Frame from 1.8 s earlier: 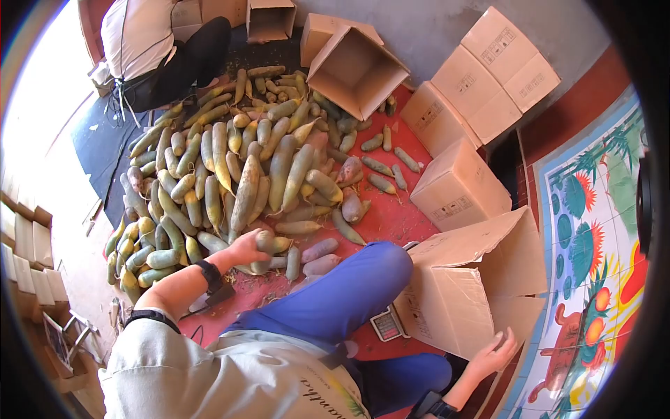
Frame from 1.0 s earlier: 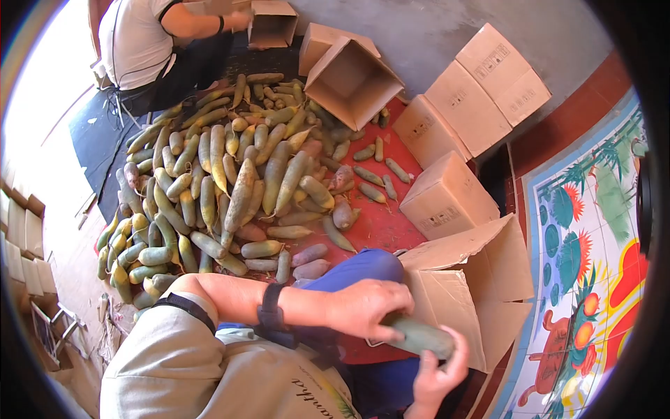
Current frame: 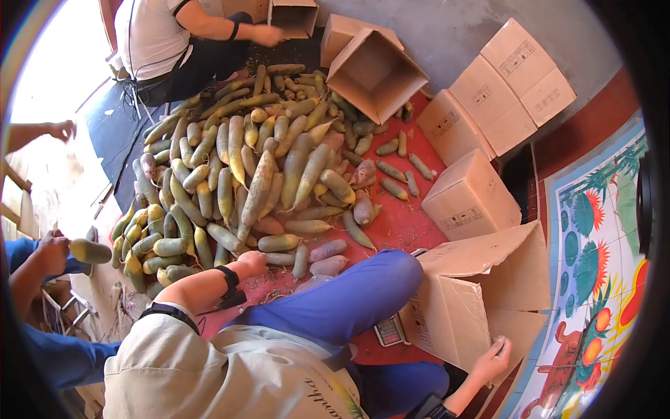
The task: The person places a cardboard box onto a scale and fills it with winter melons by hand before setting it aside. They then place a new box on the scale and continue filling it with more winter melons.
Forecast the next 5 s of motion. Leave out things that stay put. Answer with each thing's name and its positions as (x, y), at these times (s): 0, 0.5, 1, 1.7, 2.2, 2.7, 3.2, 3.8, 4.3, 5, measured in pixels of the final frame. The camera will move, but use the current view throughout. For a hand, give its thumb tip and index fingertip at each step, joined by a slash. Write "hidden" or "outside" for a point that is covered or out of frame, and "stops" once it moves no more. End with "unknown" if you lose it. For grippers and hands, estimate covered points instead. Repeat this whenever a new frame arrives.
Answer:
long green winter melon: (312, 174) (312, 174) (312, 174) (312, 174) (312, 174) (312, 174) (313, 177) (305, 254) (435, 251) (536, 351)
left hand: (266, 269)/(260, 266) (264, 270)/(260, 267) (260, 274)/(257, 268) (256, 247)/(253, 232) (277, 230)/(273, 216) (295, 218)/(291, 207) (299, 217)/(299, 218) (310, 238)/(304, 244) (423, 274)/(412, 291) (407, 281)/(407, 286)
right hand: (501, 339)/(500, 339) (497, 341)/(500, 337) (494, 343)/(501, 341) (491, 359)/(498, 358) (482, 378)/(500, 380) (462, 370)/(476, 374) unknown

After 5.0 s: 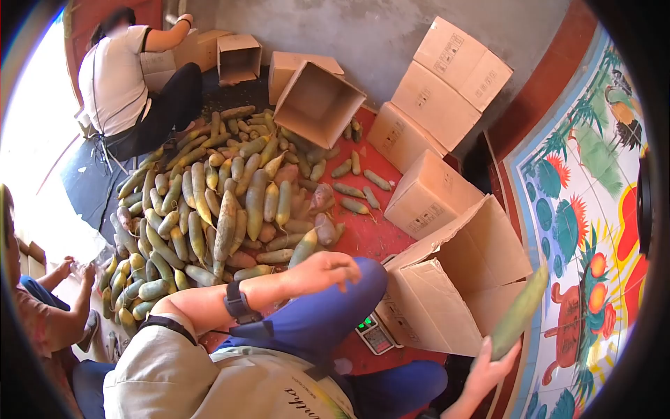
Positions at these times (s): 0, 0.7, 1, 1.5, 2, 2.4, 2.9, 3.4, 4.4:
large mottled winter melon: (225, 229) (225, 229) (225, 229) (225, 229) (224, 225) (225, 225) (239, 227) (374, 216) (463, 319)
left hand: (354, 274)/(358, 279) (284, 274)/(283, 277) (273, 287)/(274, 288) (241, 292)/(242, 289) (227, 259)/(212, 250) (235, 255)/(221, 252) (245, 239)/(245, 244) (333, 272)/(338, 229) (394, 291)/(419, 260)
right hand: (487, 343)/(514, 331) (495, 312)/(498, 312) (481, 322)/(484, 318) (480, 345)/(493, 338) (469, 367)/(484, 367) (469, 369)/(483, 369) (472, 367)/(486, 367) (479, 364)/(491, 352) (494, 371)/(513, 353)

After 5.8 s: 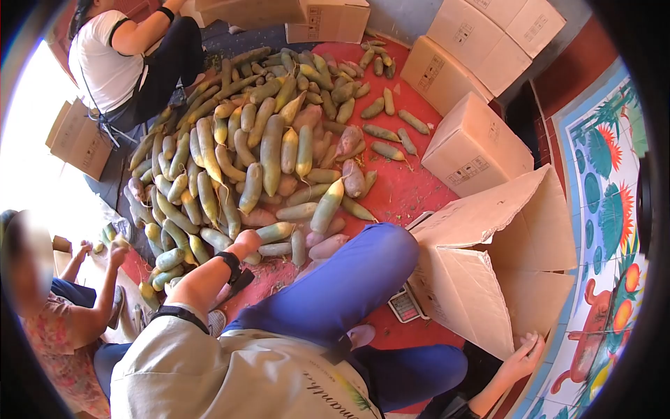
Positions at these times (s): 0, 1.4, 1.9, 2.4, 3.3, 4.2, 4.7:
yellow-tipped winter melon: (274, 233) hidden (290, 231) (393, 250) (534, 333) (515, 298) (506, 283)
left hand: (256, 247)/(253, 246) (282, 243)/(278, 243) (275, 228)/(276, 232) (373, 255)/(344, 269) (408, 273)/(413, 275) (394, 253)/(402, 252) (398, 256)/(406, 253)
right hand: (535, 337)/(533, 333) (508, 365)/(515, 360) (494, 384)/(500, 378) (452, 376)/(472, 372) (520, 355)/(545, 353) (510, 308)/(519, 306) (526, 291)/(532, 281)

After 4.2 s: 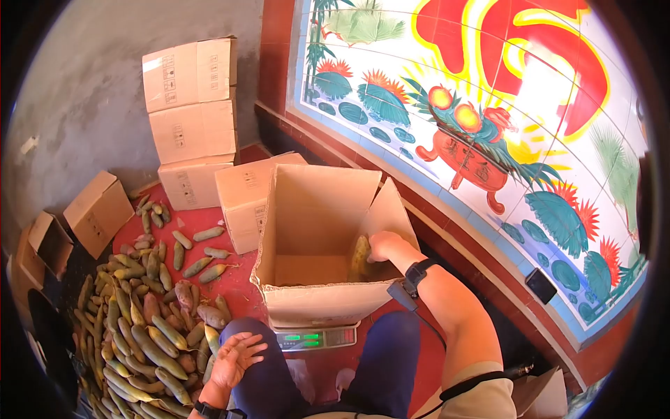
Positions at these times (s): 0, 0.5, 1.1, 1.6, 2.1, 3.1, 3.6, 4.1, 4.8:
yellow-tipped winter melon: (355, 257) (347, 255) (300, 270) hidden hidden hidden hidden hidden hidden
slender yellow-green winter melon: (127, 386) (127, 386) (127, 386) (127, 386) (127, 386) (127, 386) (127, 386) (137, 390) (167, 252)
left hand: (242, 343)/(249, 335) (244, 341)/(251, 333) (245, 343)/(252, 335) (246, 346)/(253, 339) (180, 357)/(186, 352) (190, 417)/(180, 415) (157, 392)/(161, 396) (155, 397)/(158, 401) (108, 232)/(122, 247)
right hand: (369, 260)/(377, 248) (362, 240)/(360, 228) (402, 282)/(403, 270) (413, 301)/(415, 293) (415, 301)/(412, 296) (413, 298)/(411, 295) (411, 297)/(409, 295) (407, 299)/(404, 297) (395, 305)/(394, 306)

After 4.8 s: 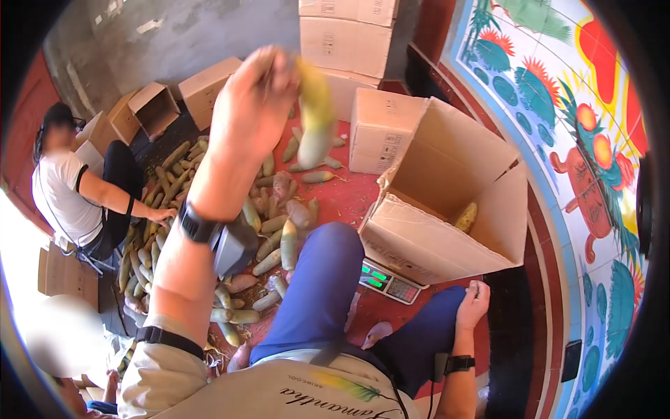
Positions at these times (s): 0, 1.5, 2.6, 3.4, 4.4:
small olive-green winter melon: (243, 316) (243, 316) (242, 316) (274, 173) hidden
left hand: (275, 59)/(286, 77) (213, 254)/(212, 254) (225, 316)/(226, 309) (252, 193)/(245, 170) (390, 197)/(402, 189)

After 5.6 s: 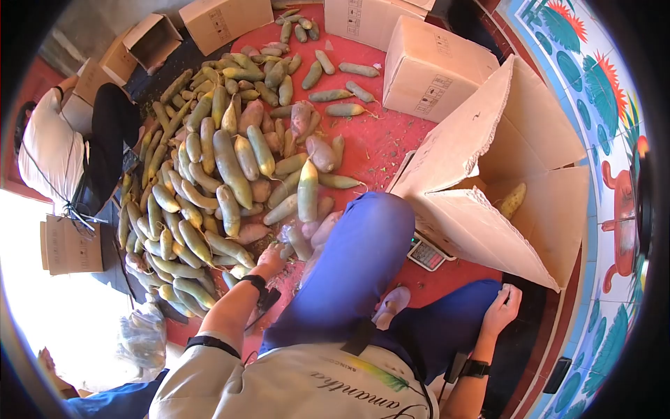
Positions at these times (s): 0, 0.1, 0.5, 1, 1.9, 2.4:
small grey-green winter melon: (298, 243) (298, 243) hidden hidden (346, 171) (523, 166)
left hand: (283, 260)/(284, 248) (290, 255)/(292, 238) (299, 243)/(301, 227) (305, 261)/(294, 252) (332, 175)/(317, 172) (496, 173)/(497, 130)

